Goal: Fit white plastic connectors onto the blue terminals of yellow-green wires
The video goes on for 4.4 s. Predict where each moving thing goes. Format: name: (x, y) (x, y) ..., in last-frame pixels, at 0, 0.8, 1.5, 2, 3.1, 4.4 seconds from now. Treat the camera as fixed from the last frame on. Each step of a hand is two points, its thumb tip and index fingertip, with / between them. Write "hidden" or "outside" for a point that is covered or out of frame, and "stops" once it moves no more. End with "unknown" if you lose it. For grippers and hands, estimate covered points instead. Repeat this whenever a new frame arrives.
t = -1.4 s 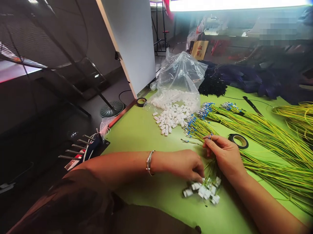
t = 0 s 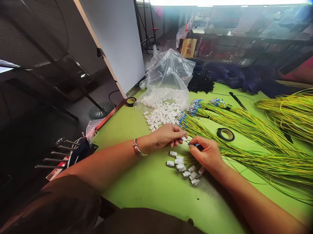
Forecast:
white plastic connector: (184, 138) (189, 138) (188, 140) (187, 142) (173, 155) (173, 155)
few yellow-green wires with blue terminals: (194, 144) (196, 146) (196, 150) (196, 151) (190, 139) (195, 139)
left hand: (191, 134)/(185, 139) (191, 137)/(185, 143) (193, 137)/(185, 143) (193, 141)/(186, 145) (160, 131)/(161, 131) (190, 135)/(190, 136)
right hand: (192, 147)/(190, 149) (194, 143)/(193, 146) (195, 144)/(192, 146) (193, 145)/(191, 149) (188, 140)/(188, 140) (196, 140)/(195, 142)

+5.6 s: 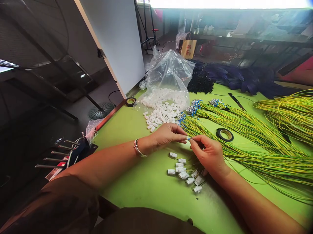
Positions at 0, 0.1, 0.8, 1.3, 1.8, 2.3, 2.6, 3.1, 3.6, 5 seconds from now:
few yellow-green wires with blue terminals: (193, 139) (193, 139) (192, 142) (192, 142) (191, 143) (182, 142) (189, 137) (193, 138) (197, 136) (194, 136)
left hand: (189, 139)/(187, 137) (189, 139)/(187, 137) (188, 142)/(187, 140) (191, 141)/(186, 140) (187, 147)/(186, 145) (174, 134)/(174, 139) (173, 126)/(170, 125) (172, 126)/(172, 128) (186, 134)/(186, 131) (187, 137)/(181, 138)
right hand: (191, 142)/(190, 143) (192, 142)/(191, 145) (193, 144)/(191, 148) (192, 144)/(191, 149) (191, 144)/(190, 148) (184, 141)/(184, 143) (189, 140)/(189, 141) (193, 140)/(192, 141) (196, 139)/(198, 141) (192, 138)/(193, 139)

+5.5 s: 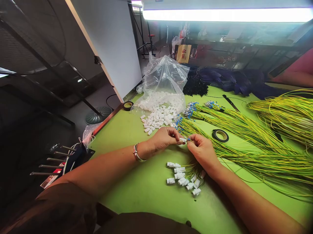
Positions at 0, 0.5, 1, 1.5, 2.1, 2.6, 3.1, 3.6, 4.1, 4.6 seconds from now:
white plastic connector: (182, 140) (188, 174) (178, 162) (178, 162) (178, 162) (178, 162) (178, 162) (178, 162) (178, 162) hidden
white plastic connector: hidden hidden hidden (178, 135) (181, 137) (184, 140) (184, 141) (184, 140) (180, 158) (172, 162)
left hand: (186, 143)/(178, 141) (178, 170)/(184, 178) (162, 129)/(163, 132) (182, 134)/(179, 132) (183, 139)/(181, 135) (185, 141)/(182, 138) (184, 141)/(182, 139) (184, 141)/(182, 139) (178, 159)/(182, 160) (173, 131)/(175, 131)
right hand: (187, 143)/(187, 145) (188, 139)/(189, 139) (185, 141)/(185, 144) (189, 140)/(189, 144) (191, 141)/(190, 145) (188, 143)/(186, 147) (188, 145)/(186, 149) (187, 145)/(185, 149) (190, 139)/(186, 136) (183, 143)/(186, 144)

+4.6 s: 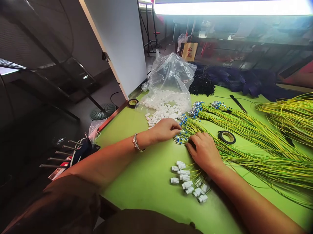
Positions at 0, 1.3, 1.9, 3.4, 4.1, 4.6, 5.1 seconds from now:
white plastic connector: hidden hidden hidden (182, 132) (187, 137) (188, 138) (184, 150)
bunch of yellow-green wires with blue terminals: (193, 131) (194, 135) (198, 135) (205, 135) (200, 140) stops
left hand: (178, 130)/(180, 130) (179, 137)/(181, 139) (173, 137)/(174, 136) (181, 130)/(183, 128) (190, 136)/(187, 137) (189, 136)/(186, 137) (187, 151)/(187, 150)
right hand: (187, 143)/(190, 144) (190, 143)/(190, 141) (192, 137)/(192, 140) (194, 135)/(196, 143) (189, 141)/(192, 148) (191, 142)/(190, 146) (191, 140)/(194, 146)

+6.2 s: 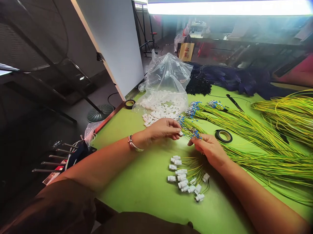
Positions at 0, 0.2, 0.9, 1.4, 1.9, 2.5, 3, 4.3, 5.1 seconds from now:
white plastic connector: (181, 133) (184, 134) (186, 138) (185, 138) (190, 172) (182, 158) stops
left hand: (183, 131)/(182, 130) (185, 133)/(182, 131) (188, 141)/(182, 139) (187, 142)/(181, 139) (180, 168)/(188, 176) (165, 126)/(169, 128) (188, 139)/(185, 135) (188, 144)/(181, 140) (189, 146)/(184, 140)
right hand: (191, 139)/(190, 147) (191, 140)/(190, 149) (189, 142)/(190, 150) (191, 142)/(195, 149) (192, 136)/(192, 141) (192, 142)/(192, 143) (195, 142)/(197, 145) (192, 145)/(196, 148) (192, 145)/(193, 147)

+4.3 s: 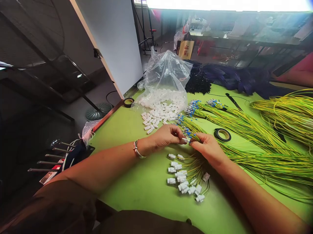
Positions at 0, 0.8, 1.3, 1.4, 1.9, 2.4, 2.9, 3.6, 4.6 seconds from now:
white plastic connector: (185, 140) (182, 137) (191, 171) (190, 174) (180, 154) (180, 154) (180, 154) (180, 154) hidden
white plastic connector: hidden hidden hidden hidden hidden (183, 136) (184, 137) (184, 139) (186, 164)
left hand: (187, 143)/(180, 139) (188, 145)/(183, 139) (181, 170)/(187, 175) (180, 172)/(187, 178) (167, 126)/(168, 126) (186, 135)/(184, 135) (185, 136)/(183, 136) (189, 138)/(183, 138) (185, 161)/(185, 161)
right hand: (191, 144)/(195, 147) (191, 144)/(192, 146) (191, 138)/(190, 134) (189, 140)/(190, 138) (192, 140)/(193, 141) (192, 140)/(193, 142) (193, 140)/(193, 142) (191, 143)/(193, 145) (190, 139)/(191, 136)

